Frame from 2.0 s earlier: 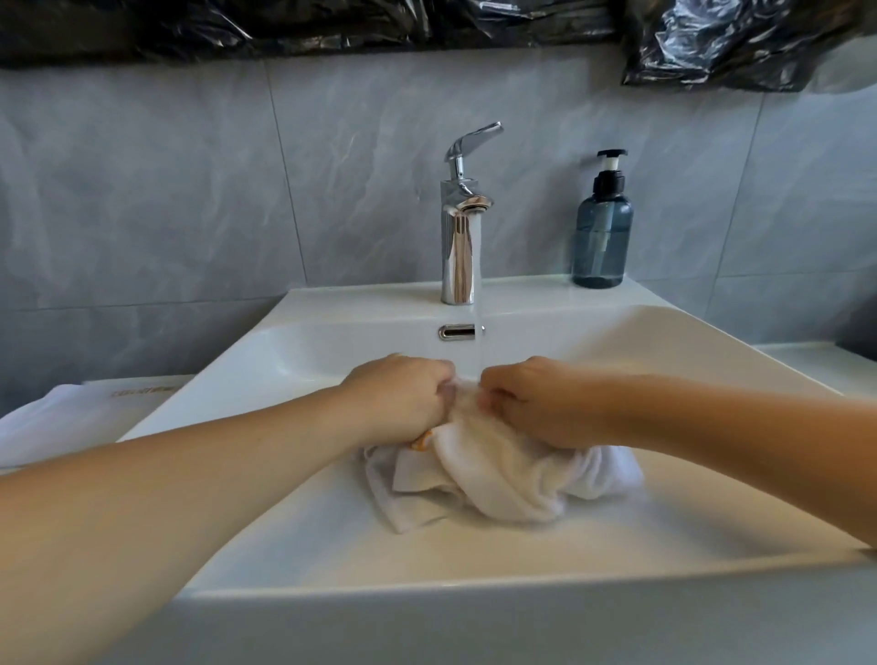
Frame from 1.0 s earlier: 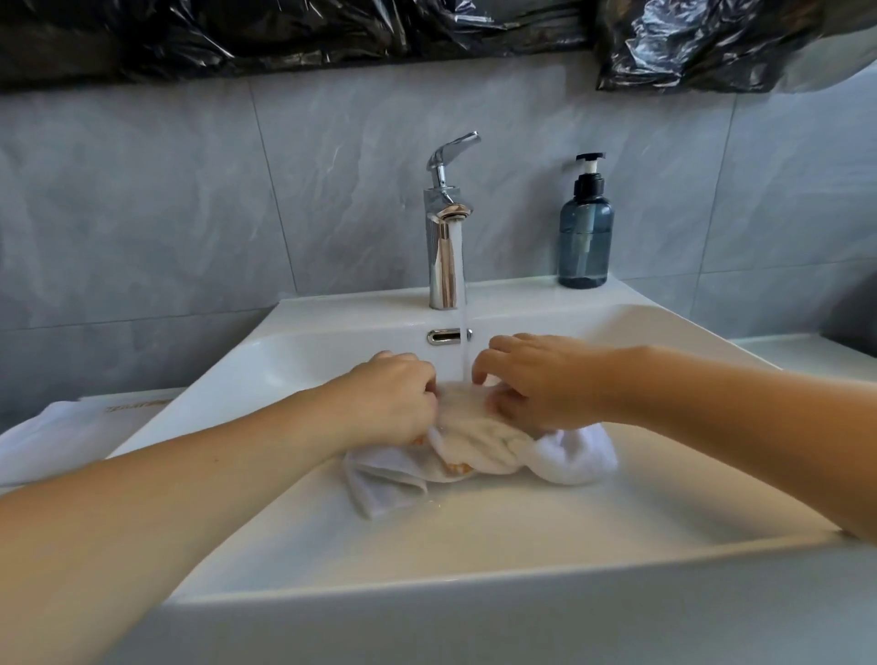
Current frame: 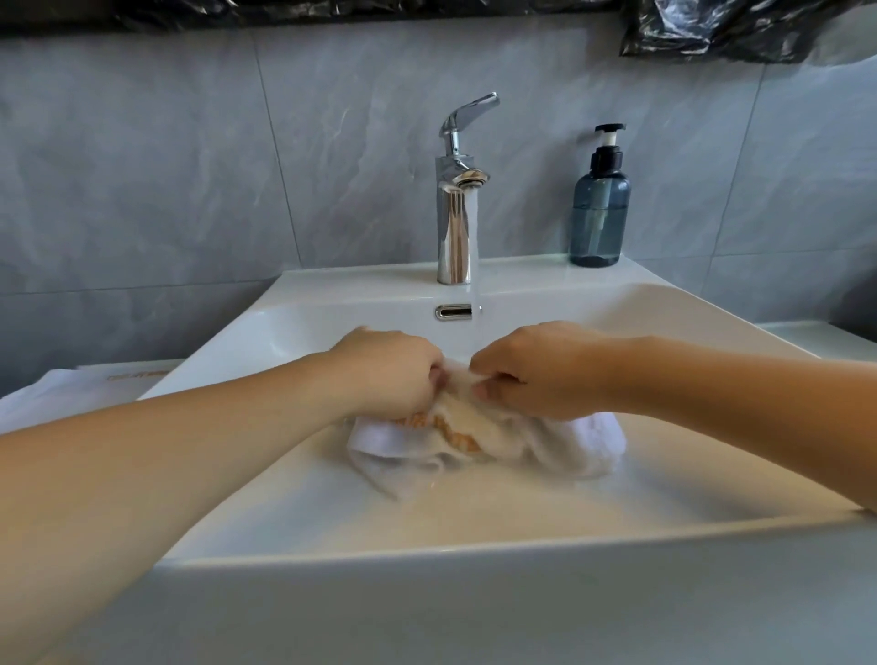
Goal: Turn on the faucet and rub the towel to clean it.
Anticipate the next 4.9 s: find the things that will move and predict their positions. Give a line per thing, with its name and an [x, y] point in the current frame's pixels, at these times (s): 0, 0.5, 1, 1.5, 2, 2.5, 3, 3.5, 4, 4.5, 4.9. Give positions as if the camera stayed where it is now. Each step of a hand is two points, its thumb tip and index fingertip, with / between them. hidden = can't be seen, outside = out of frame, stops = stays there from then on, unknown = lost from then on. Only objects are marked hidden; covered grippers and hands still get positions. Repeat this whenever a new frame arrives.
white towel with orange lettering: [477, 428] [471, 405] [460, 409] [463, 418] [473, 423] [469, 420] [472, 420] [477, 420] [472, 422] [469, 412] [483, 419]
left hand: [440, 367]/[422, 388] [438, 358]/[433, 341] [430, 362]/[429, 354] [429, 384]/[437, 388] [476, 388]/[442, 408] [462, 391]/[434, 394] [480, 382]/[459, 391] [476, 382]/[460, 388] [466, 378]/[451, 383] [442, 343]/[435, 338] [483, 407]/[448, 396]
right hand: [475, 377]/[505, 386] [517, 429]/[517, 386] [470, 379]/[492, 387] [473, 389]/[493, 384] [496, 371]/[525, 374] [481, 419]/[520, 408] [501, 376]/[519, 389] [505, 366]/[538, 380] [490, 366]/[522, 385] [487, 363]/[507, 359] [499, 355]/[506, 364]

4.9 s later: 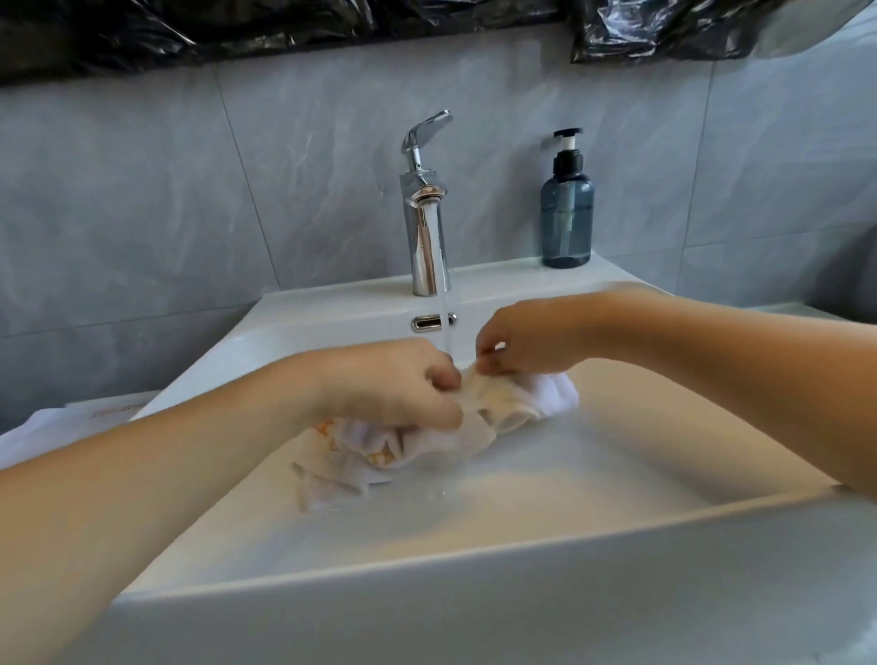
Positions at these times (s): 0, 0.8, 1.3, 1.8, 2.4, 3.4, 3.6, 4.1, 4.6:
white towel with orange lettering: [459, 428] [453, 436] [451, 435] [456, 428] [458, 426] [478, 415] [481, 422] [485, 424] [472, 412]
left hand: [453, 417]/[421, 408] [441, 405]/[422, 409] [448, 383]/[430, 405] [441, 371]/[432, 386] [448, 366]/[430, 380] [432, 361]/[414, 351] [444, 388]/[424, 356] [472, 412]/[440, 387] [399, 379]/[375, 364]
right hand: [472, 363]/[481, 371] [496, 381]/[505, 373] [475, 389]/[485, 395] [484, 372]/[478, 379] [483, 353]/[498, 368] [478, 367]/[466, 362] [460, 349]/[474, 371] [497, 389]/[446, 360] [455, 355]/[476, 361]

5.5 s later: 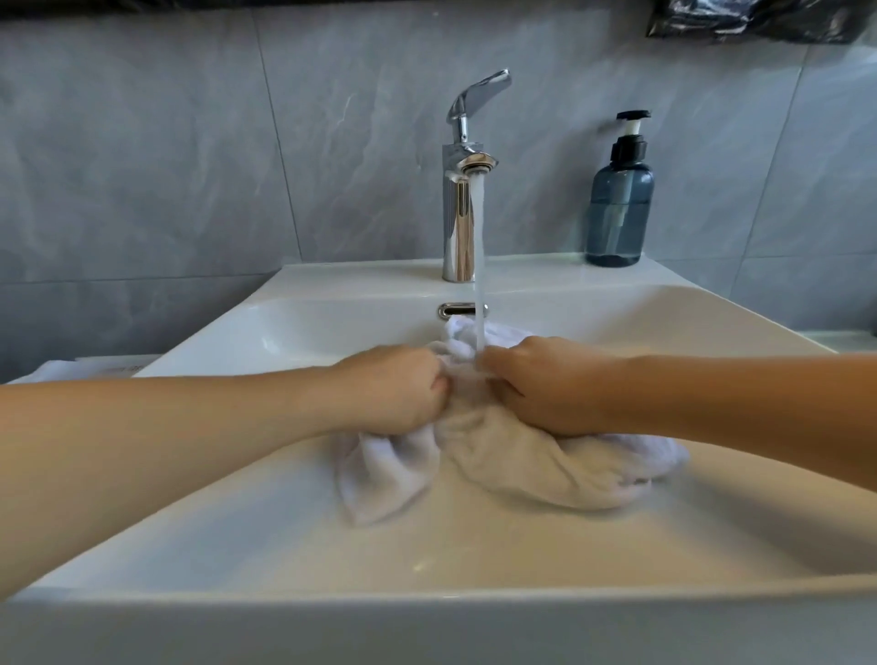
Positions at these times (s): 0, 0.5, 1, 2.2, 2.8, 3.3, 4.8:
white towel with orange lettering: [486, 436] [485, 438] [496, 426] [477, 413] [472, 426] [475, 442] [469, 443]
left hand: [450, 375]/[434, 394] [452, 379]/[446, 393] [464, 395]/[461, 363] [408, 369]/[406, 359] [445, 370]/[447, 376] [428, 365]/[441, 360] [471, 371]/[435, 394]
right hand: [488, 377]/[482, 381] [494, 376]/[494, 367] [527, 393]/[516, 381] [500, 361]/[543, 367] [493, 388]/[484, 366] [451, 372]/[494, 403] [502, 356]/[525, 376]

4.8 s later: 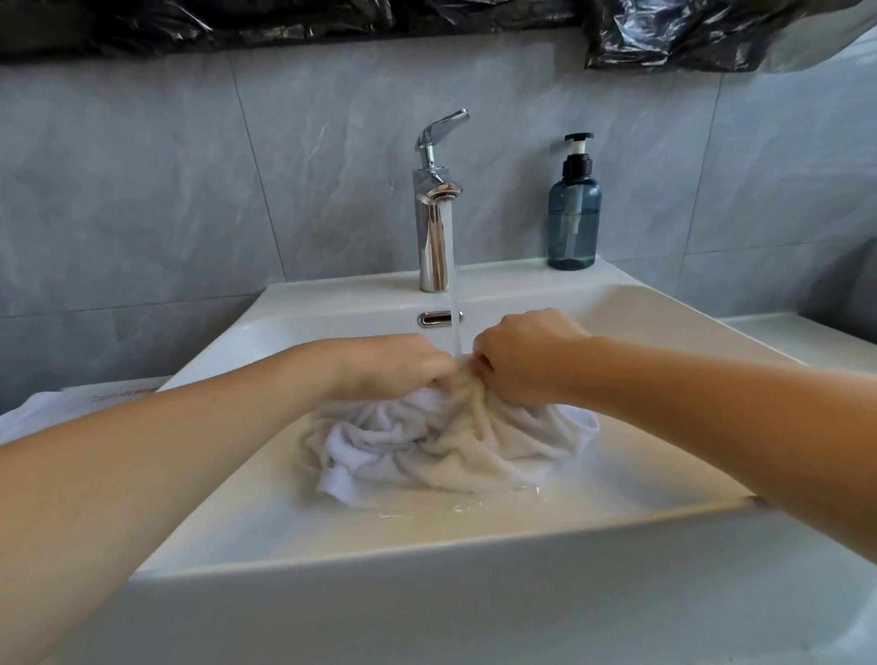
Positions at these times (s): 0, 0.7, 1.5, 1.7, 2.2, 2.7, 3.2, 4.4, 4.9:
white towel with orange lettering: [455, 436] [455, 445] [453, 440] [455, 443] [460, 442] [456, 441] [456, 438] [464, 426] [452, 382]
left hand: [453, 372]/[422, 395] [439, 372]/[426, 373] [435, 374]/[435, 371] [437, 400]/[421, 403] [432, 369]/[419, 384] [459, 376]/[434, 393] [456, 377]/[435, 394] [425, 369]/[428, 355] [431, 305]/[416, 312]
right hand: [479, 357]/[501, 373] [466, 389]/[494, 403] [470, 374]/[484, 377] [479, 394]/[477, 390] [489, 379]/[497, 402] [486, 375]/[497, 386] [492, 358]/[511, 374] [476, 357]/[471, 346] [471, 315]/[482, 310]

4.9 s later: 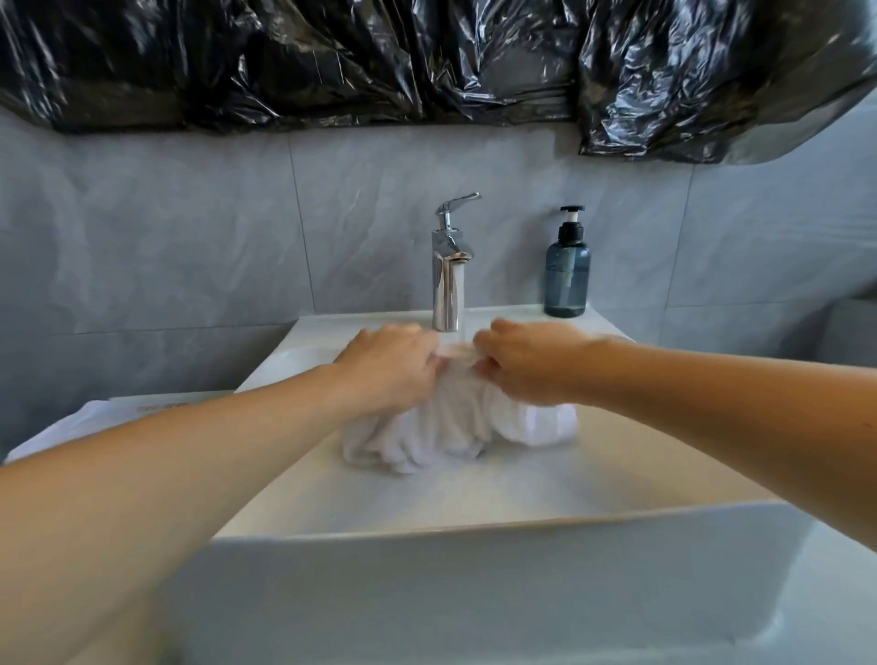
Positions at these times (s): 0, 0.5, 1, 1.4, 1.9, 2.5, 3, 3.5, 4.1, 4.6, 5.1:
white towel with orange lettering: [458, 411] [469, 441] [469, 442] [459, 442] [453, 455] [460, 410] [469, 445] [472, 439] [463, 459] [464, 446] [473, 436]
left hand: [443, 347]/[430, 352] [455, 410]/[445, 408] [455, 403]/[453, 407] [433, 395]/[401, 391] [430, 398]/[423, 407] [395, 350]/[401, 357] [458, 400]/[448, 408] [470, 413]/[464, 422] [480, 406]/[456, 419] [463, 380]/[444, 392] [433, 387]/[419, 387]
right hand: [475, 357]/[485, 352] [502, 421]/[490, 398] [488, 414]/[498, 415] [478, 402]/[499, 402] [454, 416]/[474, 419] [493, 376]/[493, 360] [478, 407]/[499, 412] [486, 395]/[503, 397] [505, 426]/[529, 434] [531, 353]/[517, 372] [541, 345]/[540, 357]

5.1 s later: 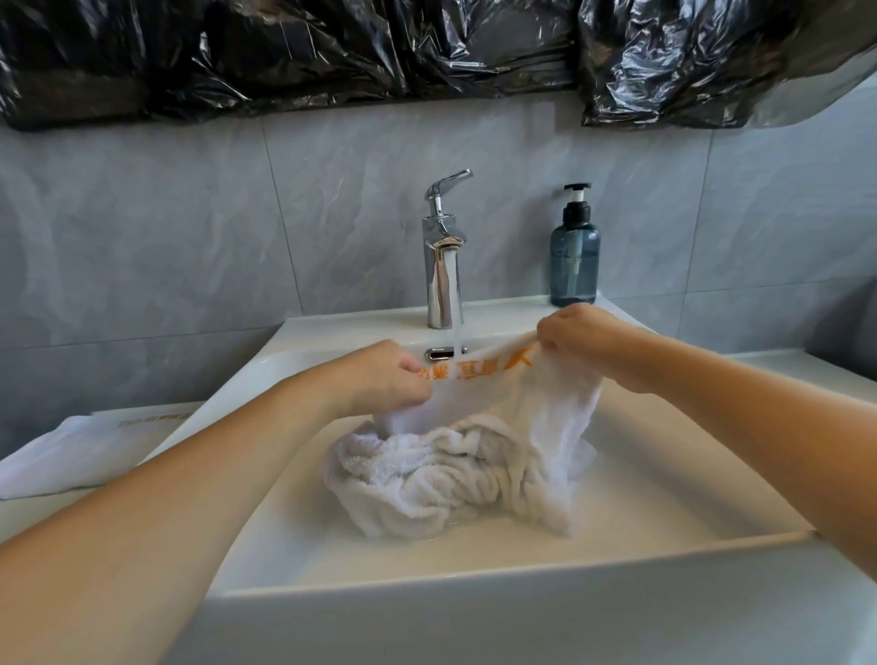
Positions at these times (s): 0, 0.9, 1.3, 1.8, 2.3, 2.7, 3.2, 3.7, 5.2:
white towel with orange lettering: [473, 446] [486, 425] [476, 420] [479, 417] [476, 418] [472, 417] [466, 415] [462, 426] [441, 404]
left hand: [426, 391]/[409, 392] [445, 310]/[439, 307] [435, 303]/[447, 298] [443, 284]/[468, 286] [433, 284]/[463, 282] [412, 288]/[435, 286] [373, 275]/[376, 255] [415, 348]/[420, 327] [335, 281]/[346, 279]
right hand: [548, 339]/[547, 353] [550, 325]/[537, 326] [518, 304]/[533, 299] [527, 294]/[541, 293] [526, 295]/[534, 297] [493, 304]/[499, 321] [449, 364]/[454, 285] [478, 360]/[482, 320] [485, 325]/[485, 332]

